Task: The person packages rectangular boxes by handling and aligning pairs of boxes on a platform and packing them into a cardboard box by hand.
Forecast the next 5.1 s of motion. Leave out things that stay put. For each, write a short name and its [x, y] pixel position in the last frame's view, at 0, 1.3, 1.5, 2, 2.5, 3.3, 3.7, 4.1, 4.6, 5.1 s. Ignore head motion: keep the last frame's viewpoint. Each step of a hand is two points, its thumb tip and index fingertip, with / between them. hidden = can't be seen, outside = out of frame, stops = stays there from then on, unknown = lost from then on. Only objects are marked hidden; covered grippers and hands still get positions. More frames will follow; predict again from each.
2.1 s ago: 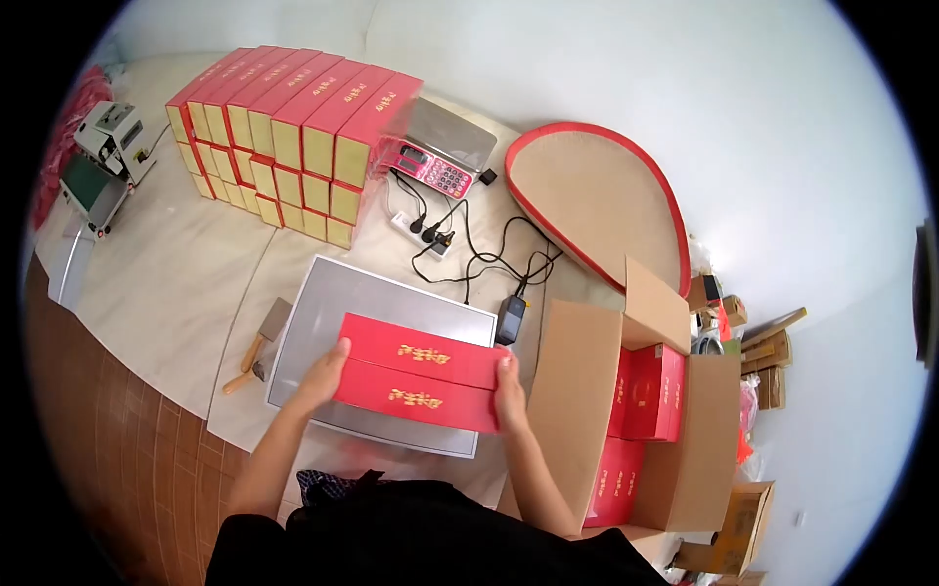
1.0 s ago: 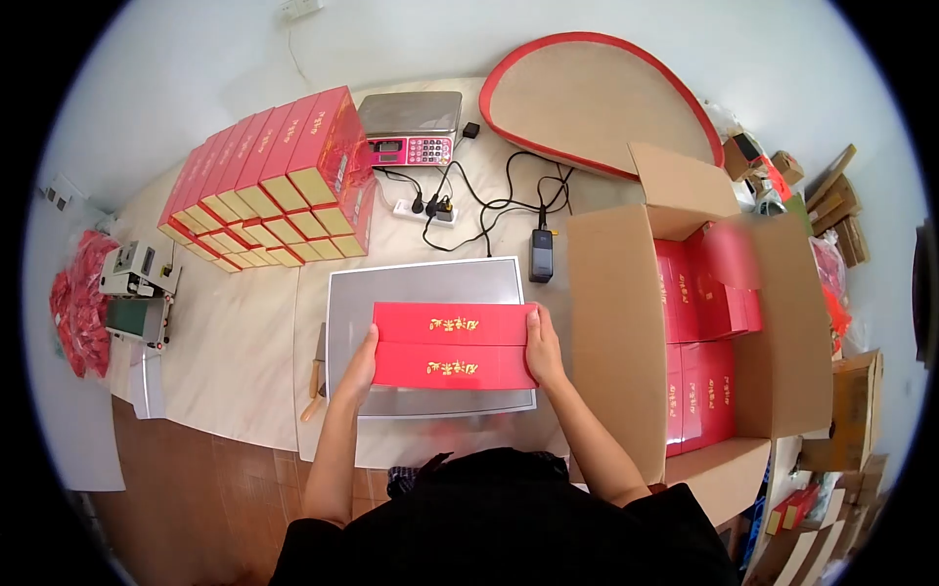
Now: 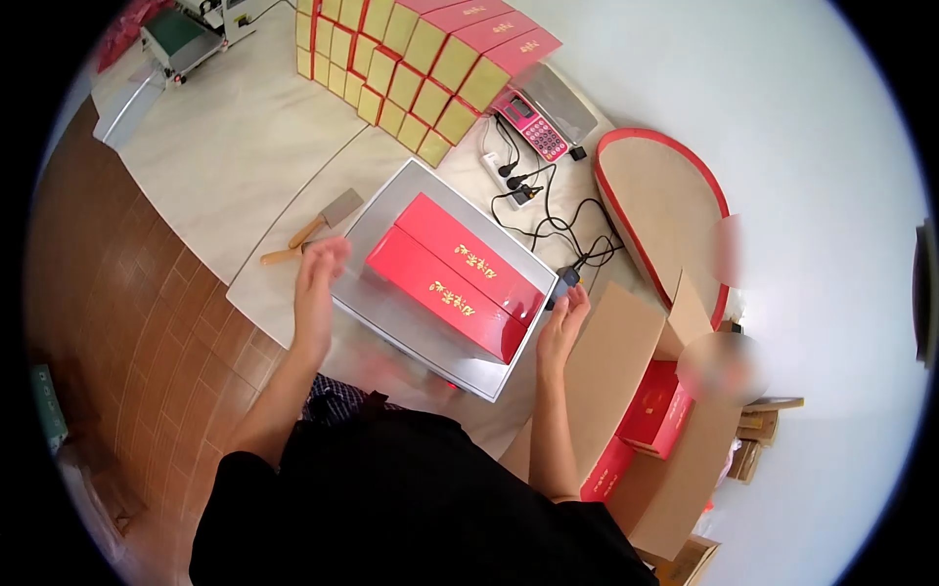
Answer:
red rectangular tea box with gold ends: [472, 262] [523, 262] [567, 253] [552, 270] [537, 265] [532, 265] [533, 264] [524, 262] [498, 238] [463, 259]
red rectangular tea box with gold ends: [443, 297] [473, 271] [521, 233] [512, 236] [500, 230] [500, 230] [502, 232] [482, 229] [448, 267] [435, 293]
left hand: [330, 253]/[347, 244] [501, 287]/[447, 242] [518, 268]/[483, 214] [495, 183]/[494, 168] [534, 184]/[536, 157] [529, 173]/[536, 176] [530, 171]/[536, 174] [469, 201]/[472, 213] [451, 296]/[409, 248] [450, 339]/[397, 296]
right hand: [564, 296]/[577, 283] [538, 227]/[531, 213] [572, 289]/[585, 255] [587, 287]/[596, 266] [580, 238]/[580, 229] [579, 236]/[579, 230] [580, 236]/[578, 229] [571, 265]/[543, 252] [531, 259]/[506, 253] [495, 238]/[466, 245]

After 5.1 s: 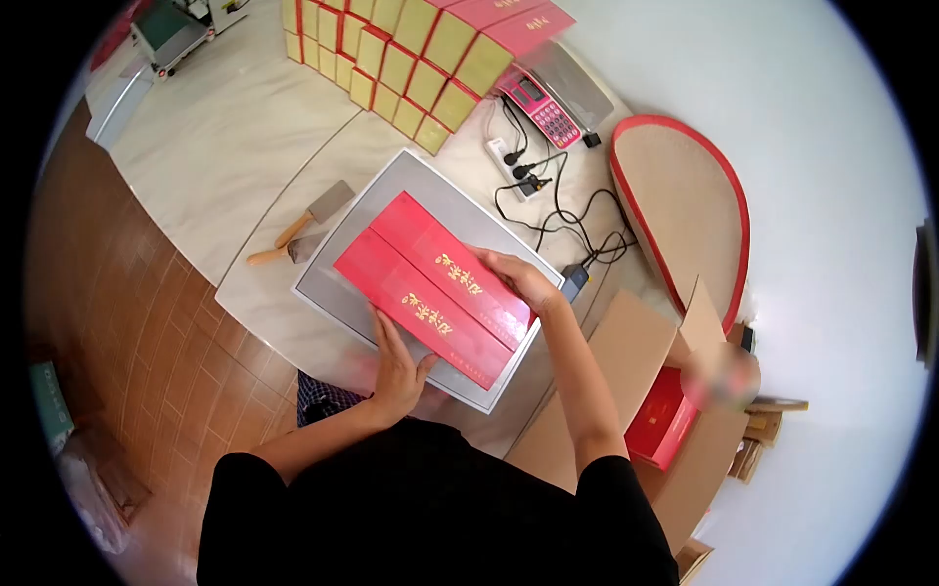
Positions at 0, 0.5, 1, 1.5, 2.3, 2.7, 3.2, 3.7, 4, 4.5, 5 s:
red rectangular tea box with gold ends: [455, 270] [461, 274] [517, 321] [462, 269] [480, 270] [486, 283] [459, 262] [495, 284] [550, 282] [530, 306] [530, 306]
red rectangular tea box with gold ends: [423, 309] [430, 315] [490, 364] [437, 316] [446, 311] [447, 318] [424, 302] [439, 284] [492, 251] [469, 265] [469, 265]
left hand: [439, 358]/[381, 311] [366, 228]/[355, 199] [428, 266]/[436, 281] [370, 227]/[379, 242] [404, 207]/[405, 215] [410, 211]/[417, 235] [319, 276]/[324, 252] [442, 275]/[415, 221] [460, 300]/[456, 232] [410, 315]/[432, 255] [341, 332]/[354, 304]
right hand: [490, 248]/[459, 252] [571, 307]/[543, 285] [599, 362]/[594, 342] [549, 302]/[544, 285] [542, 318]/[543, 305] [547, 336]/[551, 324] [507, 235]/[497, 232] [501, 256]/[510, 241] [546, 325]/[564, 289] [579, 378]/[554, 332] [561, 391]/[532, 358]

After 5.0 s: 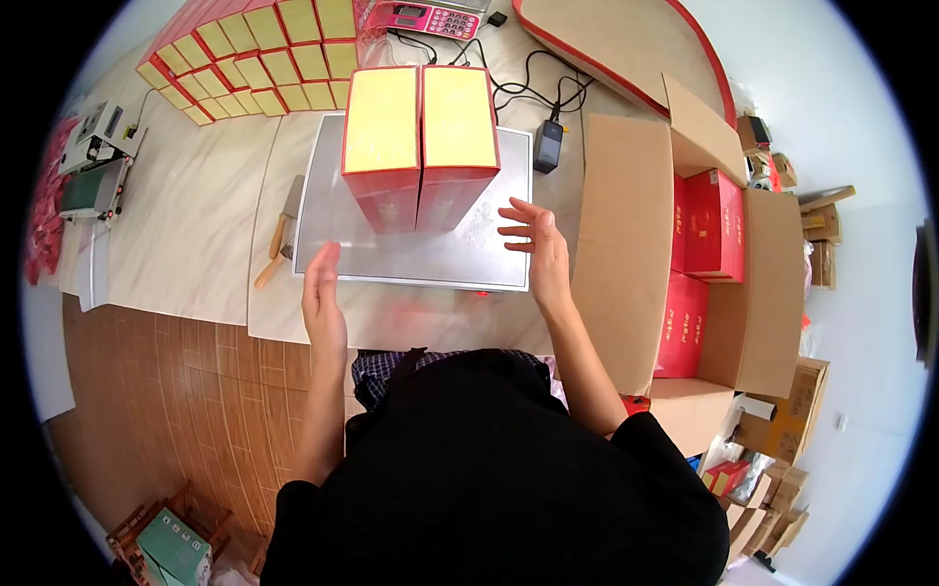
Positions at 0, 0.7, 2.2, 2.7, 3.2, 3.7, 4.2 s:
red rectangular tea box with gold ends: [458, 144] [458, 144] [451, 130] [461, 134] [457, 241] [464, 290] [438, 242]
red rectangular tea box with gold ends: [384, 146] [384, 146] [372, 138] [383, 148] [378, 251] [377, 289] [309, 325]
left hand: [325, 271]/[328, 243] [335, 262]/[344, 243] [352, 162]/[352, 145] [357, 166]/[360, 150] [387, 218]/[402, 218] [395, 237]/[427, 234] [285, 310]/[320, 288]
right hand: [551, 211]/[513, 201] [553, 224]/[518, 217] [455, 201]/[485, 149] [486, 158]/[466, 147] [508, 177]/[480, 177] [508, 232]/[464, 237] [424, 206]/[427, 174]

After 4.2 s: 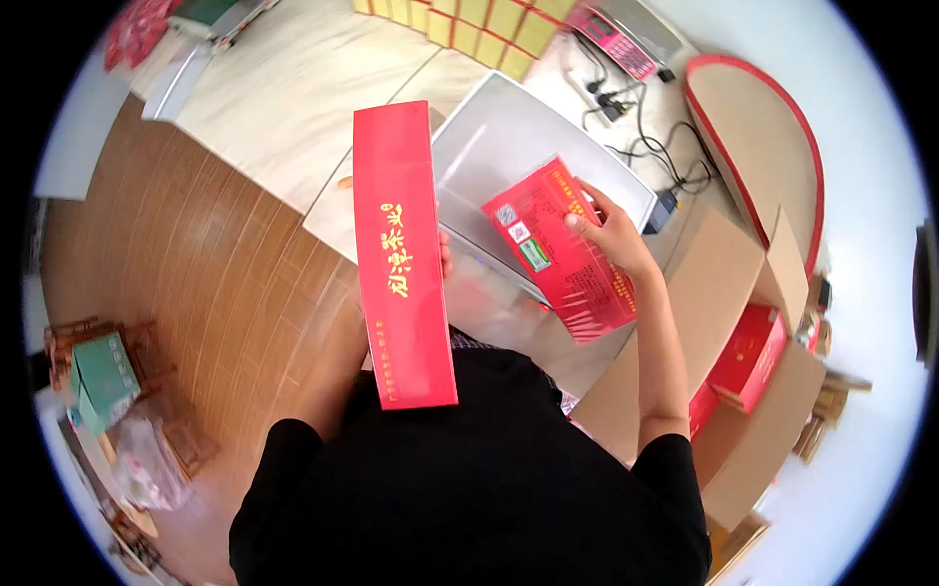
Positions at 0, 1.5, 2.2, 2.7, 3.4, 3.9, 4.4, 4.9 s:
red rectangular tea box with gold ends: [563, 249] [557, 159] [624, 273] [654, 286] [552, 182] [592, 239] [615, 287] [580, 264]
red rectangular tea box with gold ends: [402, 255] [432, 273] stops
left hand: [389, 228]/[435, 227] [431, 295]/[468, 270] [451, 286]/[460, 266] [507, 298]/[517, 284] [421, 272]/[429, 257] [490, 239]/[494, 199] [580, 272]/[578, 224] [440, 256]/[445, 238]
right hand: [569, 212]/[577, 184] [551, 195]/[567, 138] [666, 297]/[616, 256] [683, 321]/[659, 276] [522, 199]/[562, 157] [633, 266]/[583, 226] [653, 317]/[616, 277] [551, 285]/[590, 244]

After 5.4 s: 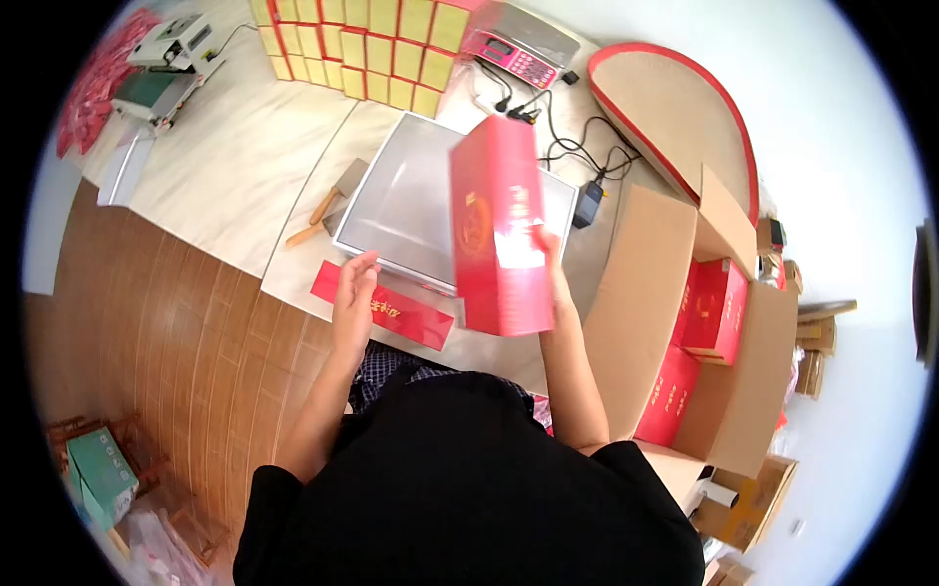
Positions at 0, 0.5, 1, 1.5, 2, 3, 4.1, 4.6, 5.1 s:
red rectangular tea box with gold ends: [500, 227] [533, 272] [474, 226] [446, 223] [453, 265] [452, 267] [626, 336] [632, 320] [628, 313]
left hand: [372, 271]/[376, 254] [510, 258]/[491, 219] [456, 216]/[417, 194] [439, 240]/[382, 208] [314, 281]/[297, 266] [313, 321]/[311, 305] [606, 328]/[609, 285] [575, 249]/[575, 216] [586, 247]/[588, 218]
right hand: [533, 229]/[509, 212] [562, 280]/[519, 260] [556, 265]/[555, 241] [435, 276]/[476, 186] [458, 303]/[439, 241] [463, 307]/[448, 244] [629, 328]/[599, 296] [642, 310]/[608, 278] [647, 311]/[614, 282]

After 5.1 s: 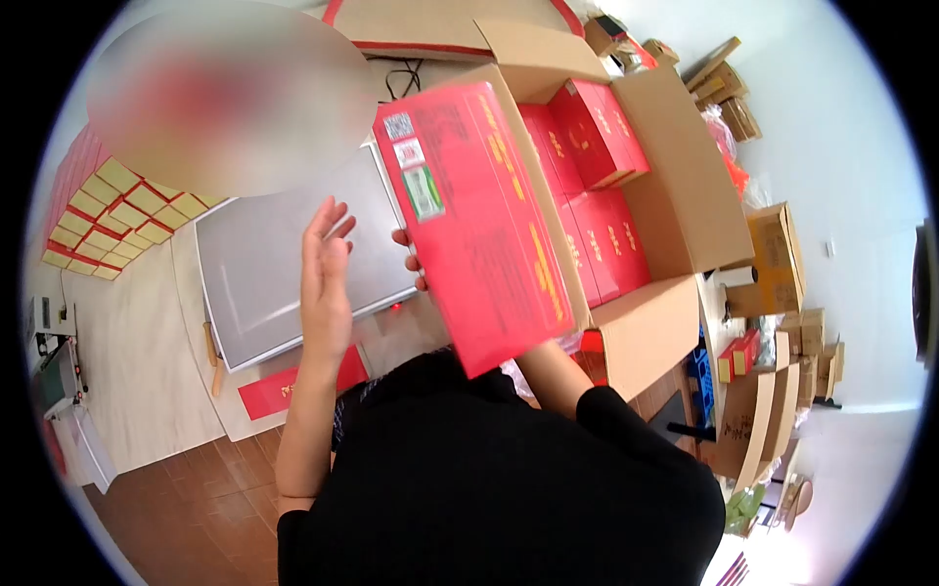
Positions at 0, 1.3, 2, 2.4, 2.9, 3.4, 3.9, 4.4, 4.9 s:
red rectangular tea box with gold ends: [474, 224] [575, 160] [575, 151] [580, 133] stops
red rectangular tea box with gold ends: [298, 384] [298, 384] [298, 384] [298, 384] [298, 384] [298, 384] [296, 382] [285, 334] [289, 277]
left hand: [331, 238]/[330, 198] [296, 333]/[292, 314] [339, 331]/[342, 319] [338, 342]/[341, 331] [280, 375]/[264, 361] [249, 401]/[236, 408] [261, 442]/[261, 435] [258, 436]/[257, 431] [255, 412]/[249, 405]
right hand: [481, 214]/[430, 212] [612, 158]/[582, 143] [578, 136]/[590, 132] [574, 155]/[598, 131] [580, 127]/[611, 117] [604, 145]/[625, 157] [308, 410]/[266, 393] [274, 331]/[248, 304] [286, 287]/[255, 234]

